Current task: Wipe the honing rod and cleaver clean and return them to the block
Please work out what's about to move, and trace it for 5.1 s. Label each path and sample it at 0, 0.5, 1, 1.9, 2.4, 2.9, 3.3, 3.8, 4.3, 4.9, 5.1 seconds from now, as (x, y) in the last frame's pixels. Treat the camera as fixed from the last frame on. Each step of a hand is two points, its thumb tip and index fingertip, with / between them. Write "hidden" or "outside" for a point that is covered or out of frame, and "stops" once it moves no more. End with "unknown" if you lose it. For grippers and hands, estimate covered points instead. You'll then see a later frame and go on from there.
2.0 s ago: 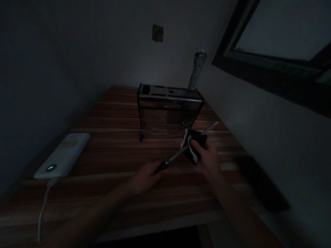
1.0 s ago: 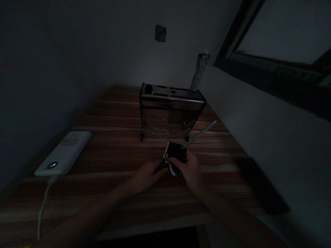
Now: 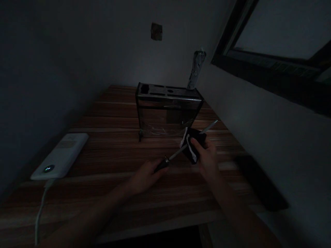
black cloth with white trim: (193, 144) (215, 135) (219, 134) (183, 150) (173, 157) (177, 153) (194, 143) (220, 134) (218, 134) (185, 148) (178, 154)
right hand: (192, 139)/(194, 136) (219, 129)/(219, 126) (224, 128)/(222, 127) (180, 148)/(183, 143) (167, 159)/(172, 152) (173, 153)/(176, 148) (194, 139)/(195, 136) (225, 128)/(224, 127) (223, 129)/(221, 127) (182, 147)/(185, 142) (172, 155)/(176, 149)

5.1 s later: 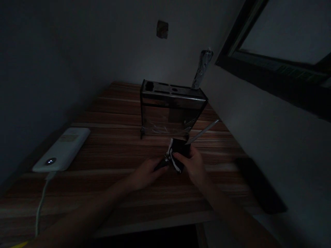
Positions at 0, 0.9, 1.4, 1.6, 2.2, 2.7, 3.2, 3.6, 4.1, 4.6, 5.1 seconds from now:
steel honing rod with black handle: (185, 145) (186, 145) (187, 152) (188, 153) (187, 151) (186, 146) (186, 146) (187, 145) (188, 151) stops
black cloth with white trim: (179, 153) (192, 145) (221, 135) (223, 135) (210, 139) (183, 151) (176, 155) (185, 149) (216, 136) (224, 135) (211, 138)
right hand: (174, 154)/(177, 148) (190, 142)/(192, 139) (226, 129)/(225, 127) (229, 129)/(228, 127) (213, 133)/(213, 131) (180, 150)/(182, 146) (170, 157)/(174, 150) (182, 147)/(184, 143) (221, 131)/(221, 129) (229, 129)/(229, 127) (214, 133)/(213, 131)

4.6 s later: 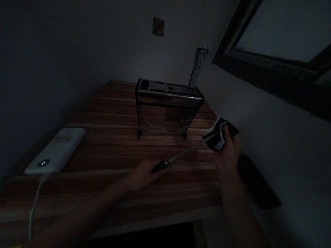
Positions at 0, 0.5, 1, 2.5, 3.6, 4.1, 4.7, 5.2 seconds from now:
steel honing rod with black handle: (185, 152) (184, 149) (182, 145) (185, 146) (184, 151) (183, 146) (182, 145) (182, 144)
black cloth with white trim: (220, 133) (207, 137) (183, 148) (203, 138) (215, 134) (193, 143) (172, 155) (181, 148)
right hand: (225, 127)/(225, 125) (210, 131)/(210, 129) (179, 146)/(182, 140) (203, 132)/(205, 129) (221, 128)/(219, 126) (192, 137)/(194, 134) (165, 156)/(171, 148) (177, 147)/(180, 141)

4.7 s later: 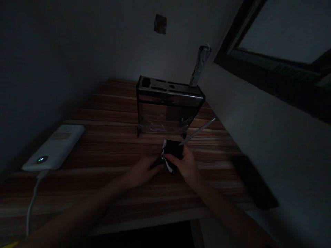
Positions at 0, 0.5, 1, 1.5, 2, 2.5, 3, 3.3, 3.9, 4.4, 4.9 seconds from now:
steel honing rod with black handle: (182, 144) (182, 143) (185, 147) (185, 151) (184, 149) (181, 142) (182, 144) (182, 145) (183, 146) (181, 147) (179, 145)
black cloth with white trim: (172, 154) (181, 148) (208, 135) (226, 133) (222, 131) (215, 131) (212, 131) (210, 132) (210, 133) (201, 137) (187, 144)
left hand: (164, 166)/(167, 166) (165, 165)/(165, 166) (166, 167)/(166, 167) (166, 169)/(166, 169) (164, 167)/(163, 169) (161, 162)/(162, 159) stops
right hand: (165, 155)/(171, 147) (177, 146)/(180, 141) (211, 129)/(211, 126) (232, 126)/(231, 124) (234, 125)/(228, 123) (226, 125)/(220, 122) (224, 125)/(215, 124) (220, 126)/(214, 125) (216, 127)/(213, 126) (204, 131)/(203, 129) (185, 140)/(186, 136)

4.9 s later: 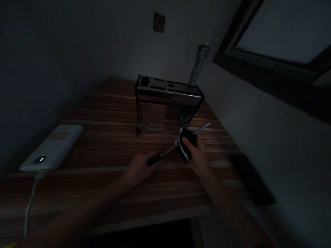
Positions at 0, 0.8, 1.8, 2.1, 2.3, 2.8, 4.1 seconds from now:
steel honing rod with black handle: (178, 144) (179, 144) (183, 145) (184, 147) (184, 148) (182, 147) (180, 142)
black cloth with white trim: (186, 143) (172, 153) (202, 136) (214, 133) (217, 132) (211, 133) (173, 153)
right hand: (184, 139)/(185, 135) (166, 152)/(170, 145) (206, 130)/(205, 128) (220, 126)/(218, 125) (223, 126)/(222, 124) (219, 126)/(215, 125) (167, 150)/(171, 146)

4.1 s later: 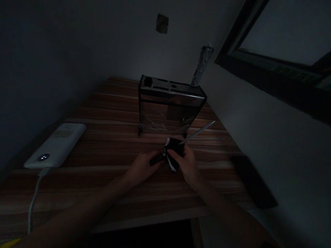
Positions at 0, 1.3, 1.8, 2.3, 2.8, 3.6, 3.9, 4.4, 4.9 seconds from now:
black cloth with white trim: (174, 153) (214, 134) (212, 135) (194, 142) (174, 153) (181, 147) (194, 140) (215, 134) (211, 135)
right hand: (169, 150)/(173, 146) (220, 127)/(218, 126) (217, 127)/(215, 127) (194, 134)/(194, 132) (168, 151)/(172, 147) (177, 145)/(180, 141) (194, 135)/(195, 133) (222, 127)/(221, 126) (219, 128)/(216, 127)

